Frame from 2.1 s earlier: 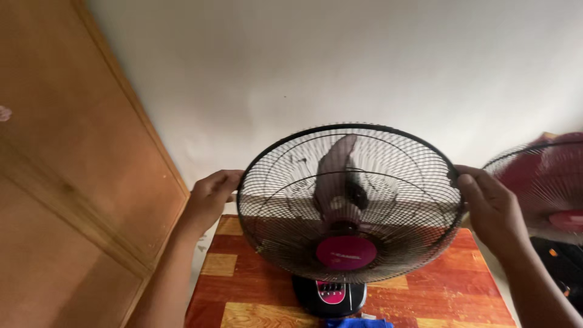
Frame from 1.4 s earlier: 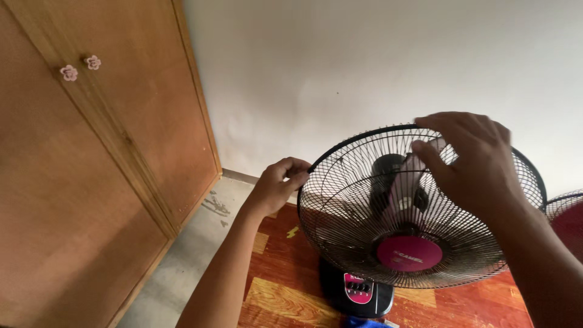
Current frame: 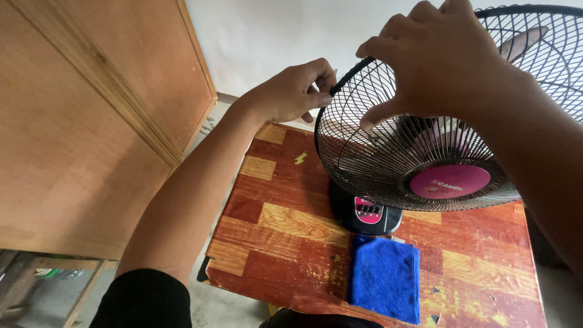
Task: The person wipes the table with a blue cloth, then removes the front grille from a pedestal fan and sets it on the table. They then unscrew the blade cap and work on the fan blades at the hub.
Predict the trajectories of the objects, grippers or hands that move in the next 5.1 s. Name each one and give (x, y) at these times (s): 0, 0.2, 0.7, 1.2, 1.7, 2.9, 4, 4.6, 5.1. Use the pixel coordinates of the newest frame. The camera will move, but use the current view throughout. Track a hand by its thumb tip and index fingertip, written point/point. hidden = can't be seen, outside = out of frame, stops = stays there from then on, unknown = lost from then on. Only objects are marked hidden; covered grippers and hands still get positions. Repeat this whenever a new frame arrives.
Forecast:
black wire front fan grille with pink badge: (453, 150) (449, 150) (432, 144) (430, 139) (437, 136) (462, 133) (573, 124) (517, 149) (557, 162)
left hand: (333, 97)/(331, 87) (331, 96)/(329, 85) (322, 96)/(318, 86) (318, 91)/(310, 85) (322, 78)/(317, 72) (338, 70)/(337, 70) outside outside outside
right hand: (372, 131)/(368, 48) (371, 129)/(366, 50) (361, 127)/(357, 52) (354, 125)/(350, 52) (353, 121)/(352, 49) (370, 117)/(372, 43) outside outside outside

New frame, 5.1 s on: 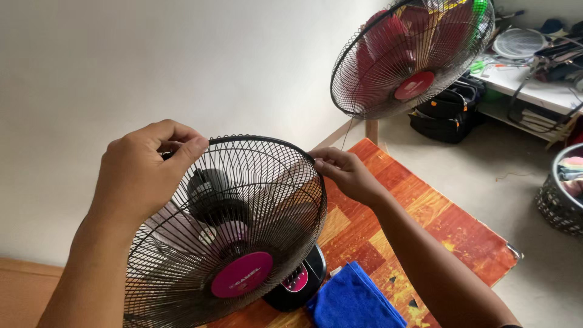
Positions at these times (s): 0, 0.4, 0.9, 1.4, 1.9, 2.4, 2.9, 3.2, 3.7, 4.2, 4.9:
black wire front fan grille with pink badge: (233, 248) (238, 247) (242, 245) (244, 243) (244, 243) (242, 247) (247, 232) (246, 224) (250, 227) (251, 234) (251, 233)
left hand: (205, 142)/(198, 144) (217, 137)/(209, 140) (225, 132)/(213, 137) (224, 129)/(215, 135) (228, 129)/(219, 136) (229, 128)/(216, 127) outside outside (260, 290)/(266, 275) (262, 287)/(267, 278) (254, 299)/(266, 286)
right hand: (316, 164)/(306, 157) (321, 160)/(315, 156) (320, 139)/(315, 155) (327, 131)/(324, 149) (334, 133)/(328, 146) (344, 139)/(331, 153) (340, 180)/(317, 183) (332, 184)/(308, 184) (331, 219)/(307, 223) (289, 270)/(284, 263) (290, 266)/(281, 269)

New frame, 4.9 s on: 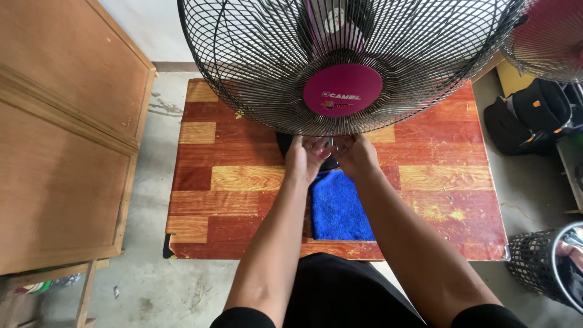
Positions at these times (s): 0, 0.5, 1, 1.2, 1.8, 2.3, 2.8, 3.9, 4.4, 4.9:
black wire front fan grille with pink badge: (343, 60) (342, 58) (347, 54) (350, 54) (345, 52) (347, 49) (347, 47) (339, 55) (340, 57) (338, 63)
left hand: (300, 121)/(315, 121) (264, 117)/(267, 113) (257, 110)/(271, 114) (264, 103)/(274, 112) (257, 98)/(267, 111) (260, 101)/(260, 108) (247, 100)/(264, 97) (271, 108)/(282, 101) stops
right hand: (353, 119)/(341, 115) (371, 121)/(368, 111) (379, 105)/(366, 102) (379, 105)/(362, 97) (397, 87)/(363, 64) (396, 88)/(363, 67) (399, 87)/(367, 65) (388, 96)/(367, 87) (387, 94)/(368, 82) (389, 96)/(374, 82)

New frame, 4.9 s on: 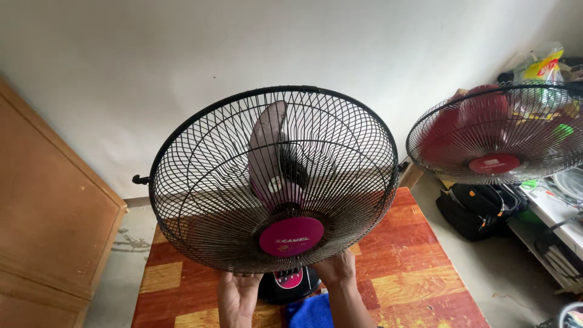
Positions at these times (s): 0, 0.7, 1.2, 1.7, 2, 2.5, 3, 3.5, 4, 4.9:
left hand: (228, 259)/(238, 249) (232, 253)/(242, 246) (228, 256)/(236, 246) (227, 259)/(236, 250) (226, 263)/(237, 252) (222, 259)/(233, 249) (180, 255)/(183, 248) (179, 239)/(163, 219) (177, 241)/(162, 221) (178, 248)/(149, 228)
right hand: (337, 232)/(320, 219) (327, 233)/(317, 225) (328, 231)/(316, 220) (335, 232)/(325, 223) (388, 229)/(366, 226) (395, 211)/(375, 208) (400, 210)/(381, 208) (403, 212)/(386, 208) (400, 213)/(391, 200) (403, 216)/(393, 203)

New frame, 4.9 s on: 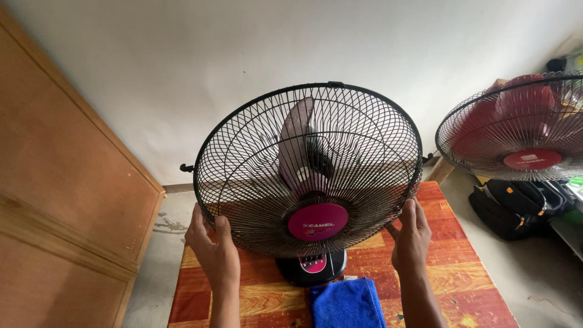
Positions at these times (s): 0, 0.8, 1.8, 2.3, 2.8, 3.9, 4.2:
black wire front fan grille with pink badge: (313, 193) (315, 195) (341, 238) (349, 254) (353, 279) (360, 292) (362, 293)
left hand: (222, 218)/(198, 203) (219, 218)/(191, 207) (226, 255)/(222, 245) (236, 263)/(238, 252) (237, 271)/(242, 255) (251, 284)/(257, 265) (251, 283)/(258, 270)
right hand: (413, 204)/(405, 193) (416, 205)/(407, 195) (442, 251)/(433, 233) (447, 253)/(437, 237) (426, 277)/(427, 251) (451, 266)/(446, 248) (444, 273)/(444, 251)

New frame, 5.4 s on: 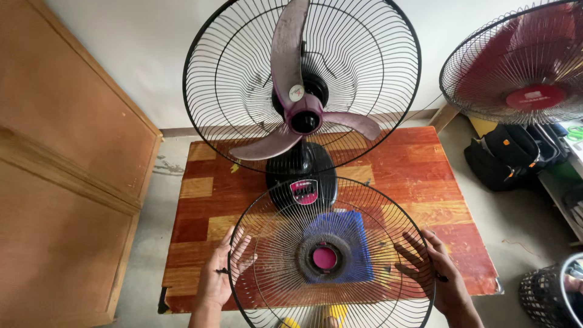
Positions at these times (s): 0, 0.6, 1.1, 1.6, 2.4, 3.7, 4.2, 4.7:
black wire front fan grille with pink badge: (327, 257) (321, 280) (314, 282) (312, 281) (320, 282) (344, 278) stops
folded blue cloth: (338, 247) (338, 247) (338, 247) (338, 247) (338, 247) (319, 250) (261, 263) (198, 276)
left hand: (224, 244)/(234, 226) (211, 264)/(222, 244) (203, 275)/(211, 250) (201, 277)/(208, 251) (215, 260)/(226, 240) (294, 255)/(289, 255) (231, 263)/(227, 262) (164, 280)/(158, 281)
right hand: (433, 249)/(421, 230) (434, 279)/(430, 257) (428, 287)/(414, 260) (423, 291)/(416, 264) (420, 294)/(407, 281) (445, 307)/(431, 294) (443, 306)/(429, 292) (439, 308)/(426, 294)

